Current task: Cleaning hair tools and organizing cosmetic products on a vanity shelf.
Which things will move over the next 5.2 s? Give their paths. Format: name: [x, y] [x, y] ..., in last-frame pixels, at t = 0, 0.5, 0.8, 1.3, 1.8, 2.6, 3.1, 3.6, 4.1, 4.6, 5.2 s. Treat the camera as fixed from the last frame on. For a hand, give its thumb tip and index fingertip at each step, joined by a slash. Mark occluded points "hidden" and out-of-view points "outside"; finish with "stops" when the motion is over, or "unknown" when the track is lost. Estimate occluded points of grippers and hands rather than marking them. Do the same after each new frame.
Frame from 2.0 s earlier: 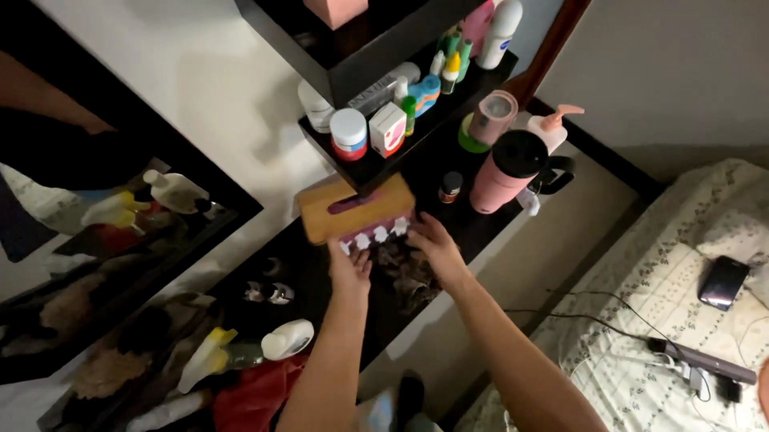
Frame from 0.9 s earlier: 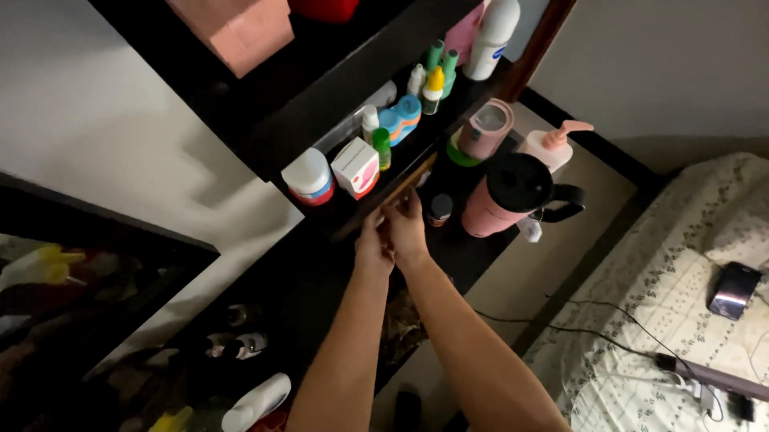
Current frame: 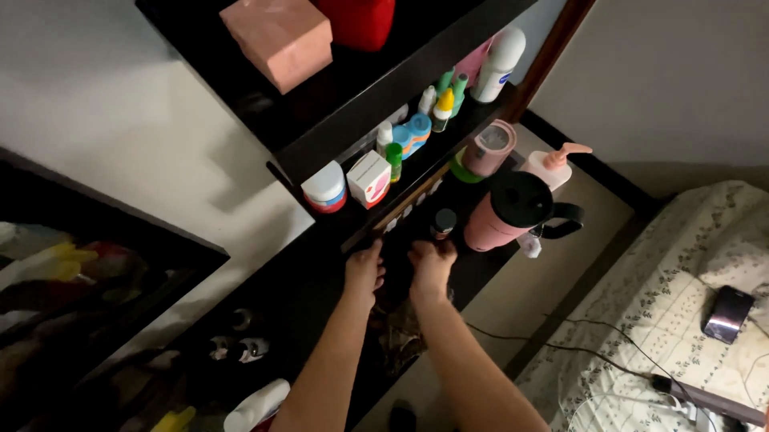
small dark jar: [442, 224] [457, 208] [435, 233] hidden hidden hidden hidden hidden hidden hidden hidden
glass dropper bottle with black cap: [242, 319] [242, 319] [242, 319] [260, 311] [276, 304] [256, 342] outside outside outside outside outside
brown cleaning cloth: [400, 336] [400, 336] [400, 336] [400, 336] [400, 336] [400, 336] [390, 367] outside outside outside outside
left hand: [381, 241]/[381, 253] [358, 260]/[369, 267] [305, 288]/[325, 263] [261, 379]/[258, 342] outside [277, 354]/[264, 308] outside outside outside outside outside
right hand: [418, 239]/[424, 231] [439, 222]/[454, 213] [314, 339]/[310, 291] [289, 321]/[285, 302] [288, 317]/[279, 290] [360, 320]/[385, 287] [418, 355]/[425, 329] outside outside outside outside

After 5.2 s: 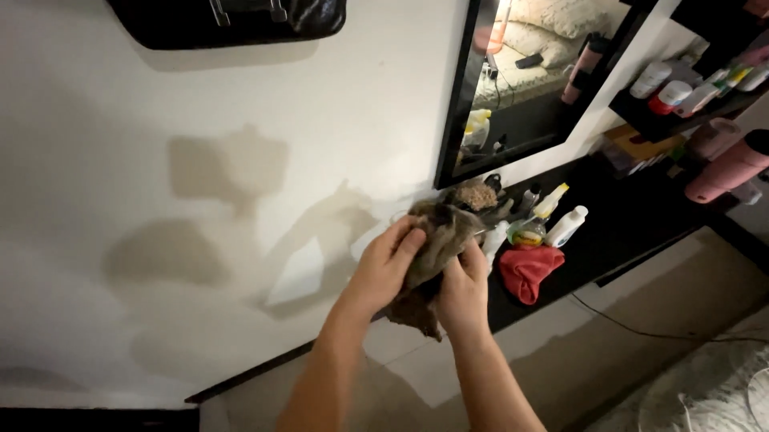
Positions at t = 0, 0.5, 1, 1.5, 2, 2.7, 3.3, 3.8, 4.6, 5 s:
glass dropper bottle with black cap: [435, 221] [433, 222] [431, 224] [439, 234] [437, 230] [428, 255] [398, 232] [401, 242] [410, 241] [390, 242]
brown cleaning cloth: [430, 258] [434, 268] [422, 279] [454, 255] [442, 270] [436, 292] [413, 303] [426, 286] [422, 289] [430, 267]
left hand: [420, 231]/[422, 223] [428, 235]/[420, 238] [404, 221]/[416, 238] [431, 248]/[416, 252] [417, 241]/[419, 270] [424, 268]/[399, 231] [412, 245]/[407, 225] [423, 258]/[409, 234] [393, 231]/[407, 217] [394, 252]/[383, 212]
right hand: [446, 244]/[442, 230] [450, 241]/[436, 240] [443, 239]/[433, 225] [460, 242]/[446, 237] [450, 250]/[436, 250] [453, 255]/[432, 248] [431, 262]/[414, 251] [446, 257]/[416, 243] [448, 247]/[440, 232] [451, 251]/[433, 239]

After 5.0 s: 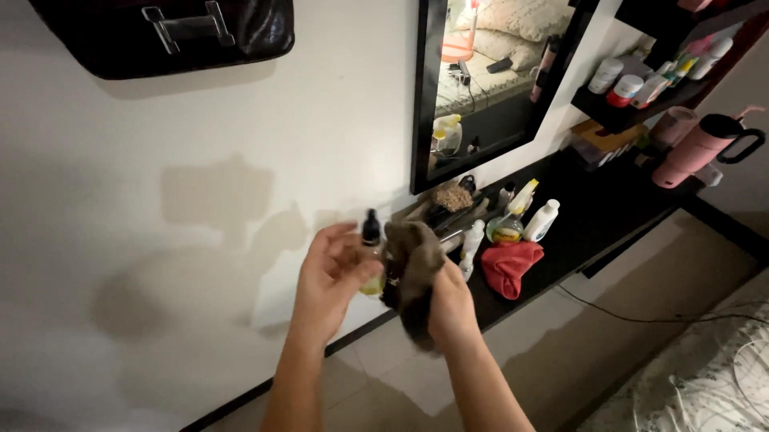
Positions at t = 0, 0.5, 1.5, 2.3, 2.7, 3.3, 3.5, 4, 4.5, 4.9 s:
glass dropper bottle with black cap: [371, 254] [396, 248] [532, 203] [552, 165] [548, 165] [557, 157] stops
brown cleaning cloth: [415, 274] [410, 302] [637, 235] [635, 183] [619, 171] [618, 174] stops
small dark bottle with shiny cap: hidden hidden hidden [530, 195] [530, 195] [530, 195] [528, 198] [523, 207] [548, 172] [548, 167]
left hand: [375, 264]/[360, 226] [370, 252]/[392, 251] [529, 227]/[523, 198] [544, 179]/[529, 169] [540, 179]/[532, 170] [549, 181]/[533, 168] [534, 196]/[524, 193] [484, 220]/[482, 213] [482, 229]/[480, 222] [489, 223]/[486, 218]
right hand: [433, 255]/[415, 245] [408, 266]/[397, 255] [599, 264]/[568, 248] [605, 231]/[582, 226] [582, 214]/[563, 216] [564, 217]/[561, 206] [558, 222]/[554, 216] [512, 239]/[499, 215] [528, 190]/[540, 179] [528, 185]/[543, 181]

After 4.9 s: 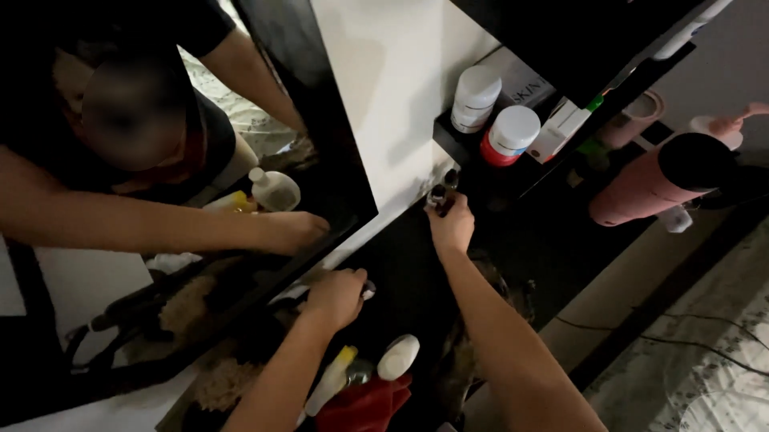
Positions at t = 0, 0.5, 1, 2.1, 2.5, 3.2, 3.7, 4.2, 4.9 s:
small dark bottle with shiny cap: [365, 289] [409, 248] [457, 208] [455, 205] [455, 205] hidden hidden hidden hidden
white lotion bottle: [398, 358] [398, 358] [398, 358] [398, 358] [387, 355] [456, 212] [451, 204] [453, 204] [446, 209]
left hand: [357, 297]/[356, 284] [407, 258]/[390, 248] [433, 233]/[421, 205] [385, 258]/[388, 253] [367, 273]/[381, 265] [377, 285]/[385, 271] [392, 281]/[395, 268] [408, 288]/[412, 275] [371, 297]/[355, 303]
right hand: [426, 207]/[448, 197] [440, 240]/[434, 218] [448, 219]/[463, 203] [408, 323]/[386, 285] [402, 364]/[381, 336] [453, 216]/[474, 198] [453, 214]/[469, 194] [450, 215]/[470, 192] [359, 390]/[353, 338]

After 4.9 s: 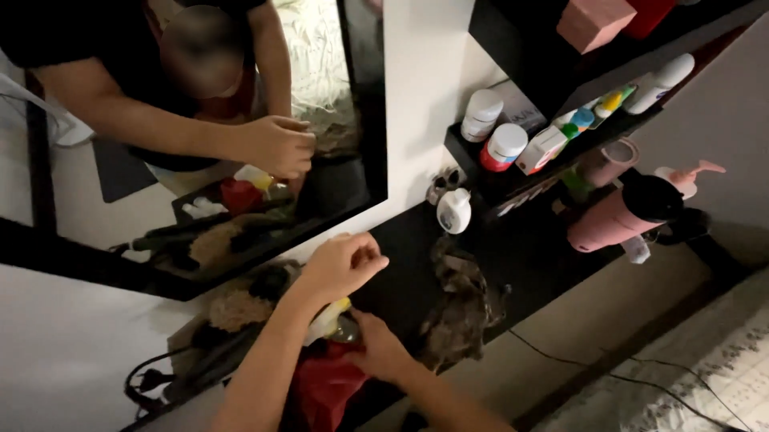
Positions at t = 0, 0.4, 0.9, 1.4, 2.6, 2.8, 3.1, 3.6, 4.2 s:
brown cleaning cloth: [460, 306] [453, 302] [421, 344] [415, 242] [511, 293] [488, 367] [402, 305] [402, 319] [402, 319]
hair straightener bundled with fuzzy scrunchie: [228, 342] [228, 342] [228, 342] [228, 342] [228, 342] [228, 342] [228, 342] [261, 310] [246, 289]
left hand: [383, 257]/[367, 262] [328, 316]/[332, 307] [375, 411]/[381, 405] [396, 328]/[405, 308] [470, 333]/[474, 318] [462, 376]/[465, 370] [350, 367]/[348, 362] [250, 358]/[234, 300] [216, 338]/[208, 299]
right hand: [350, 355]/[353, 309] [440, 302]/[448, 276] [449, 322]/[441, 299] [390, 241]/[403, 221] [503, 315]/[498, 298] [488, 360]/[482, 346] [414, 324]/[415, 295] [324, 362]/[332, 362] [296, 377]/[302, 377]

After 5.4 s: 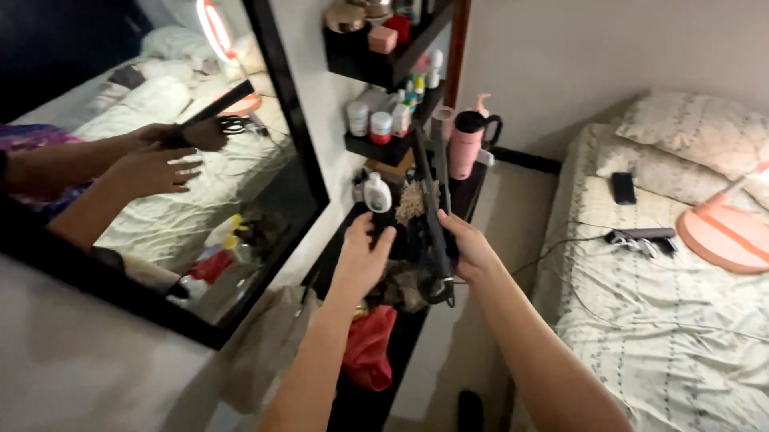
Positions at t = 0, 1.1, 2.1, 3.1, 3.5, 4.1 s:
white lotion bottle: [377, 193] [377, 193] [377, 193] [398, 186] [384, 196] [379, 213]
hair straightener bundled with fuzzy scrunchie: [430, 222] [468, 191] [426, 191] [426, 184] [431, 164] [431, 164]
left hand: [396, 234]/[371, 213] [461, 195]/[451, 186] [413, 212]/[413, 215] [398, 193]/[390, 179] [382, 194]/[375, 187] [375, 214]/[369, 212]
right hand: [441, 211]/[428, 216] [468, 187]/[455, 195] [423, 175]/[427, 178] [428, 178]/[442, 161] [409, 196]/[402, 189] [390, 183]/[389, 183]

